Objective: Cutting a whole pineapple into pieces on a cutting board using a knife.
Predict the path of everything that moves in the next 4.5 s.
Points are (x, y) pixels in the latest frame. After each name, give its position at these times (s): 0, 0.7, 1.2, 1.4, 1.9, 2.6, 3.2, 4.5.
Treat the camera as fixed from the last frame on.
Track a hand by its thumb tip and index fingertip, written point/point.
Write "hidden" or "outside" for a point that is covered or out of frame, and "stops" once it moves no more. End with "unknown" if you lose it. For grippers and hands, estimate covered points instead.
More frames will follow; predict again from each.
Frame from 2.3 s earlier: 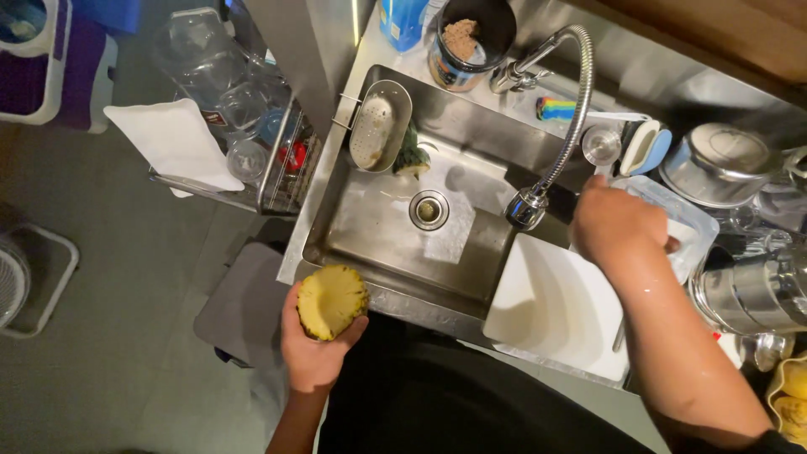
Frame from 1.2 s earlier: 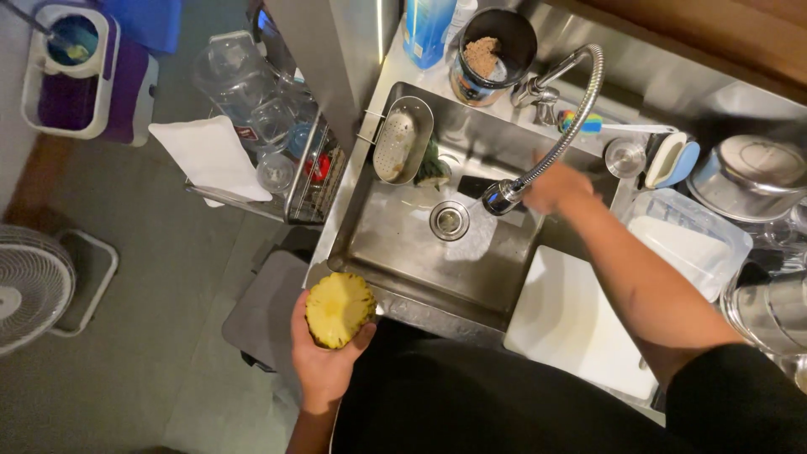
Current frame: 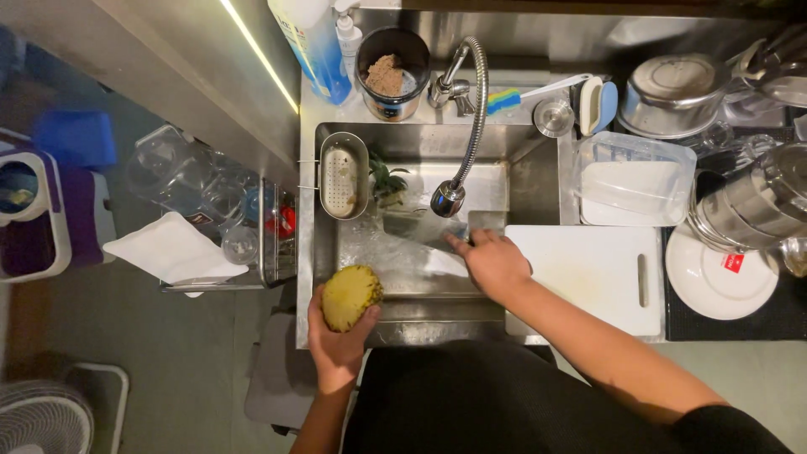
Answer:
pineapple: (351, 296) (330, 301) (336, 299) (358, 300) (475, 276) (562, 293) (562, 294) (552, 301)
large kitchen knife: (422, 230) (437, 178) (433, 113) (440, 122) (534, 201) (589, 303) (578, 301) (586, 284)
chrome faucet handle: (463, 101) (463, 101) (443, 77) (456, 85) stops
left hand: (371, 307)/(326, 284) (358, 312)/(308, 286) (351, 313)/(320, 283) (349, 314)/(346, 281) (484, 309)/(460, 242) (558, 329)/(564, 256) (559, 331)/(562, 263) (521, 319)/(578, 278)
right hand: (475, 261)/(448, 235) (481, 168)/(475, 156) (482, 110)/(487, 101) (488, 114)/(489, 103) (549, 247)/(555, 247) (587, 345)/(587, 345) (578, 348)/(575, 352) (578, 328)/(581, 326)

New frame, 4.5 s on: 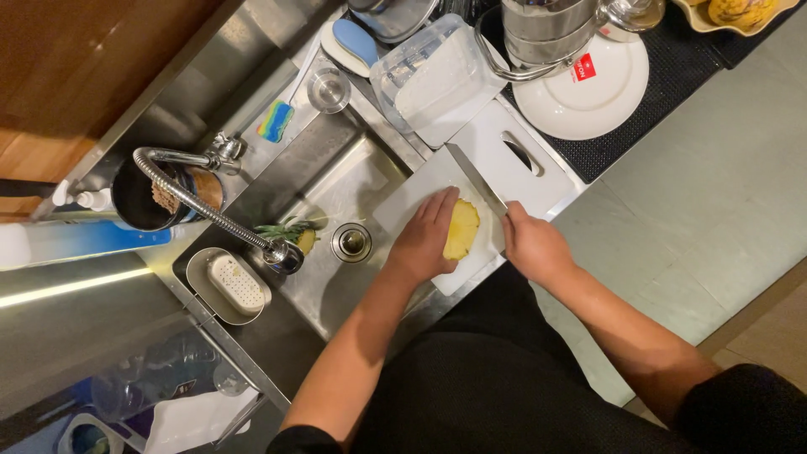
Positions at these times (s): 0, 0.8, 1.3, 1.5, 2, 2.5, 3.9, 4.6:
large kitchen knife: (478, 180) (459, 202) (446, 198) (461, 200) (452, 191) (473, 189) (460, 182) (467, 176)
left hand: (453, 265)/(458, 192) (454, 259)/(430, 198) (453, 259)/(429, 199) (454, 258)/(430, 199) (455, 258)/(430, 197) (454, 266)/(432, 211) (411, 242)/(445, 202) (474, 239)/(439, 190)
right hand: (502, 223)/(508, 215) (523, 240)/(508, 217) (504, 231)/(499, 220) (505, 231)/(507, 220) (490, 224)/(500, 219) (497, 223)/(508, 222) (493, 218)/(489, 196) (491, 215)/(499, 204)

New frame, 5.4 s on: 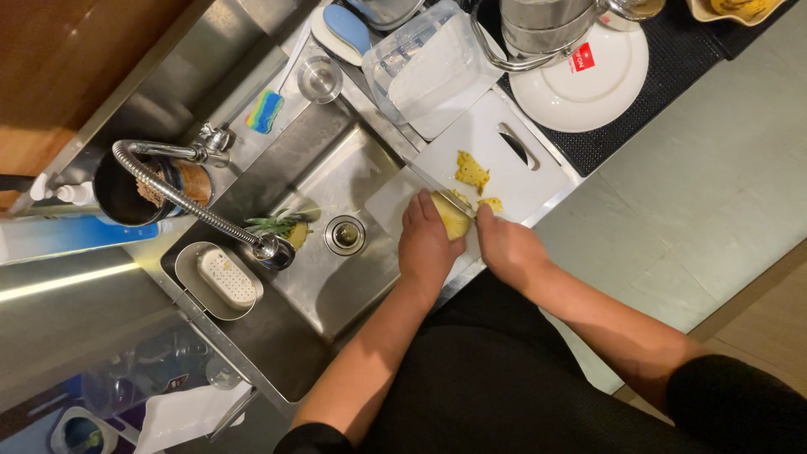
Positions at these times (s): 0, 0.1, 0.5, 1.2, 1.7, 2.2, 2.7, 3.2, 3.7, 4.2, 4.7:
pineapple: (450, 214) (450, 212) (451, 216) (452, 214) (452, 222) (442, 225) (442, 229) (445, 229) (439, 228) (433, 224) (432, 225)
large kitchen knife: (441, 190) (445, 187) (465, 198) (458, 195) (472, 176) (453, 204) (450, 214) (456, 211) (461, 197) (443, 213) (428, 201)
left hand: (463, 241)/(423, 189) (462, 240)/(423, 189) (463, 241)/(425, 189) (465, 243)/(425, 191) (462, 246)/(430, 202) (464, 242)/(414, 199) (466, 247)/(421, 212) (469, 247)/(421, 211) (427, 252)/(443, 198) (452, 246)/(408, 205) (453, 249)/(406, 202)
right hand: (487, 229)/(491, 222) (485, 224)/(493, 220) (494, 224)/(505, 220) (490, 226)/(497, 222) (496, 220)/(505, 213) (487, 252)/(489, 233) (489, 264)/(491, 251) (486, 253)/(492, 249) (493, 233)/(500, 228) (491, 251)/(492, 244) (471, 230)/(476, 226)

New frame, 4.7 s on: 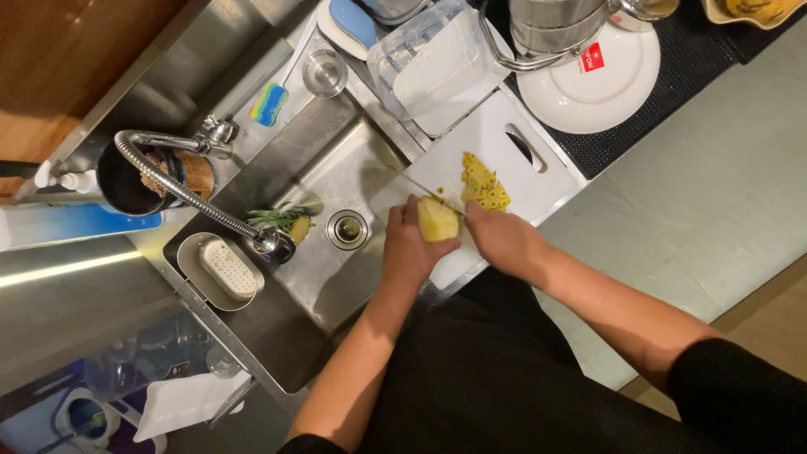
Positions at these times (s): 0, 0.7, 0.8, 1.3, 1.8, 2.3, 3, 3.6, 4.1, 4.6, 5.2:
pineapple: (438, 219) (439, 216) (439, 219) (437, 224) (439, 231) (436, 227) (438, 228) (442, 234) (447, 233) stops
large kitchen knife: (434, 195) (432, 190) (443, 199) (453, 200) (462, 187) (449, 217) (454, 214) (461, 189) (463, 183) (451, 207) (455, 220)
left hand: (458, 244)/(412, 196) (459, 243)/(411, 193) (459, 244)/(412, 193) (454, 247)/(418, 202) (459, 255)/(417, 209) (453, 251)/(412, 199) (458, 254)/(417, 204) (446, 260)/(430, 206) (457, 266)/(427, 204) (462, 260)/(432, 215) (461, 261)/(432, 217)
right hand: (477, 225)/(483, 221) (475, 221)/(478, 215) (484, 227)/(479, 214) (484, 234)/(491, 229) (492, 231)/(505, 231) (482, 257)/(494, 257) (483, 263)/(486, 257) (481, 230)/(491, 220) (489, 224)/(489, 190) (488, 245)/(493, 230) (494, 260)/(498, 254)

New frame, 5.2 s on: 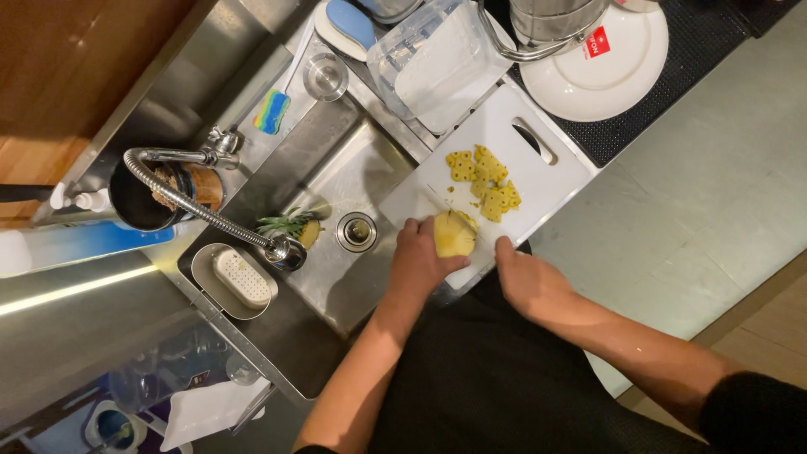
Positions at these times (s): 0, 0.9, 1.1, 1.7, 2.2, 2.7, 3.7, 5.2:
pineapple: (454, 233) (452, 231) (450, 231) (453, 236) (449, 237) (448, 236) (425, 192) (432, 211)
large kitchen knife: (459, 221) (462, 208) (452, 197) (468, 199) (456, 211) (444, 205) (469, 207) (448, 207)
left hand: (466, 262)/(436, 219) (466, 262)/(436, 218) (463, 260)/(433, 217) (449, 271)/(439, 212) (449, 270)/(440, 213) (454, 269)/(432, 217) (437, 219)/(412, 179) (445, 224)/(426, 207)
right hand: (501, 260)/(504, 254) (488, 246)/(497, 242) (481, 235)/(489, 230) (500, 234)/(511, 234) (497, 246)/(509, 246) (483, 243)/(488, 238) (490, 244)/(501, 244) (478, 256)/(478, 230)

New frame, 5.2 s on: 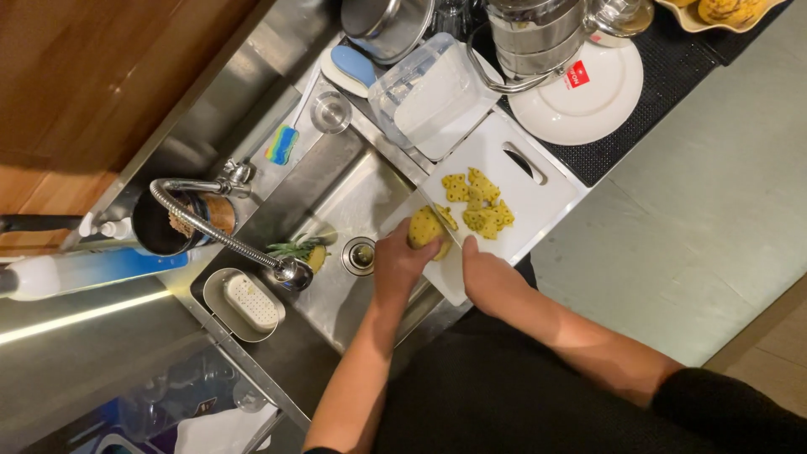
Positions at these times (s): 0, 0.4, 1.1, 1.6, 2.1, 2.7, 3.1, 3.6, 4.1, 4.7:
pineapple: (430, 228) (430, 230) (422, 234) (423, 236) (431, 230) (428, 223) (432, 243) (452, 250) (399, 276) hidden
large kitchen knife: (445, 226) (446, 214) (468, 217) (451, 239) (454, 237) (454, 234) (442, 227) (455, 218) (445, 226) (419, 231)
left hand: (442, 239)/(424, 225) (442, 238)/(419, 226) (431, 243)/(402, 232) (424, 241)/(394, 236) (438, 236)/(403, 225) (444, 229)/(412, 207) (432, 231)/(430, 226) (437, 246)/(450, 242) (377, 274)/(409, 261) outside/(267, 389)
right hand: (475, 272)/(475, 247) (479, 268)/(478, 247) (487, 262)/(495, 253) (481, 280)/(485, 271) (482, 280)/(486, 270) (486, 280)/(490, 271) (485, 270)/(484, 261) (503, 258)/(505, 245) (472, 251)/(468, 231) (468, 250)/(464, 226)

